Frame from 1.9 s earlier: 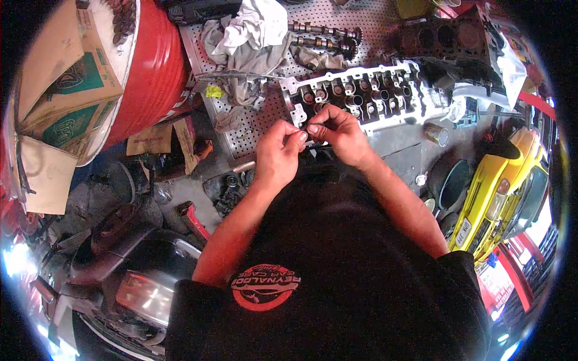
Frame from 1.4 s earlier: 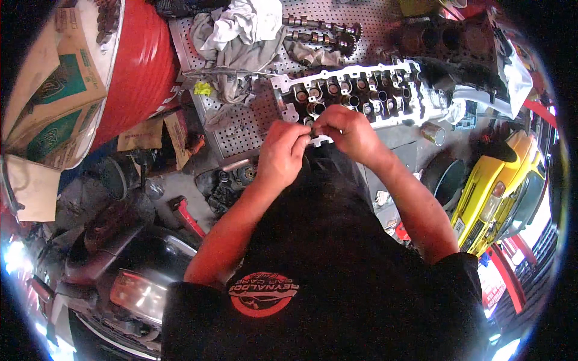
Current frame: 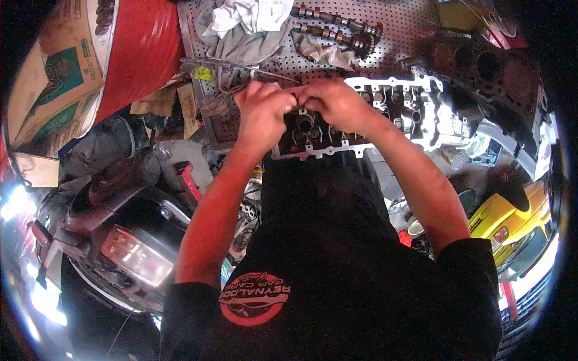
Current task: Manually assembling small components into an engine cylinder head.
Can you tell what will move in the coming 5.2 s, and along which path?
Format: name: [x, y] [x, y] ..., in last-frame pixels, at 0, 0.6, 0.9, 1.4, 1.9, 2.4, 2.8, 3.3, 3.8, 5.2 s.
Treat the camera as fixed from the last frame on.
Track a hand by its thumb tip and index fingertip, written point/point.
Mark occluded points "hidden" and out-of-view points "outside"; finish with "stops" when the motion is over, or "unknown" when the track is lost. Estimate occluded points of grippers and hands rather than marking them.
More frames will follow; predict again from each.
small folded piece of dark sandpaper: [297, 102] [302, 102] [301, 104] [295, 71] [304, 91] [305, 92] [300, 95] [294, 102] [283, 194] [306, 146]
left hand: [289, 108]/[294, 105] [293, 112]/[296, 106] [287, 114]/[290, 105] [293, 75]/[292, 79] [298, 97]/[293, 90] [298, 100]/[293, 96] [297, 98]/[289, 97] [290, 111]/[286, 109] [275, 207]/[270, 209] [300, 148]/[295, 141]
right hand: [313, 104]/[307, 99] [322, 110]/[312, 104] [322, 108]/[310, 103] [307, 85]/[306, 66] [311, 99]/[315, 92] [311, 99]/[318, 94] [307, 98]/[312, 90] [305, 100]/[306, 92] [303, 191]/[301, 190] [314, 147]/[313, 140]

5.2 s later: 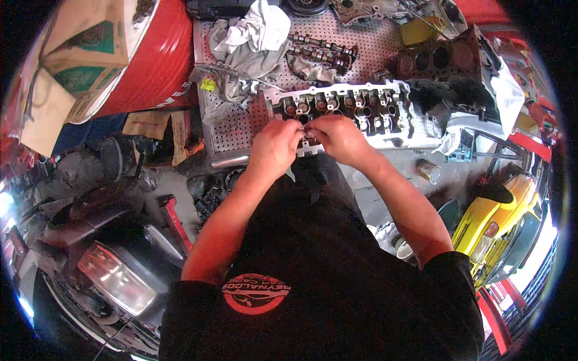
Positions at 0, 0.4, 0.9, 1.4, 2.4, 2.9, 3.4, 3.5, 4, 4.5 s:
small folded piece of dark sandpaper: [305, 134] [296, 105] [295, 108] [296, 105] [299, 104] [297, 103] [298, 95] [305, 85] [301, 103] [300, 102]
left hand: [301, 135]/[296, 129] [291, 109]/[287, 106] [293, 110]/[287, 110] [289, 110]/[290, 104] [289, 117]/[295, 108] [282, 114]/[294, 106] [288, 111]/[294, 97] [290, 100]/[298, 86] [295, 105]/[290, 101] [294, 104]/[290, 106]
right hand: [313, 134]/[311, 129] [302, 110]/[309, 108] [306, 111]/[306, 109] [303, 108]/[309, 105] [307, 107]/[304, 100] [304, 106]/[304, 99] [305, 97]/[306, 93] [307, 91]/[308, 86] [307, 108]/[306, 101] [304, 104]/[305, 98]

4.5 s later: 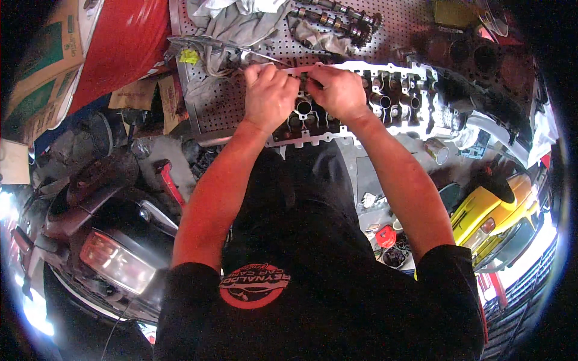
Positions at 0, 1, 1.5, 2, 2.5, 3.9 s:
small folded piece of dark sandpaper: [303, 81] [222, 35] hidden hidden hidden hidden
white rag: [248, 5] [248, 5] [248, 5] outside outside [297, 44]
left hand: [296, 83]/[291, 86] [227, 56]/[218, 68] [219, 78]/[199, 74] outside outside [278, 58]/[294, 48]
right hand: [308, 83]/[310, 75] [327, 59]/[346, 37] [320, 61]/[327, 43] [319, 64]/[321, 49] outside/[184, 0] [339, 181]/[339, 178]

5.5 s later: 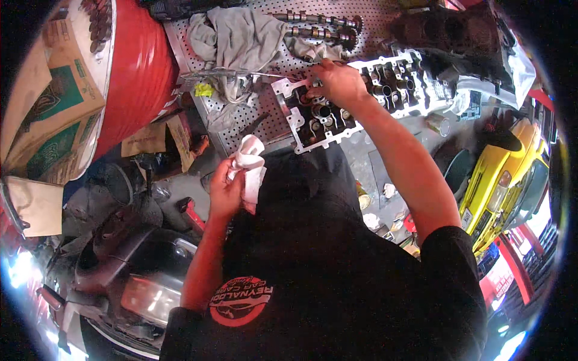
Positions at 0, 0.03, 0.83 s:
white rag: [249, 169] [248, 169] [308, 83]
left hand: [240, 171]/[240, 158] [238, 170]/[239, 158] [311, 84]/[298, 72]
right hand: [310, 93]/[315, 74] [311, 92]/[315, 75] [369, 95]/[376, 77]

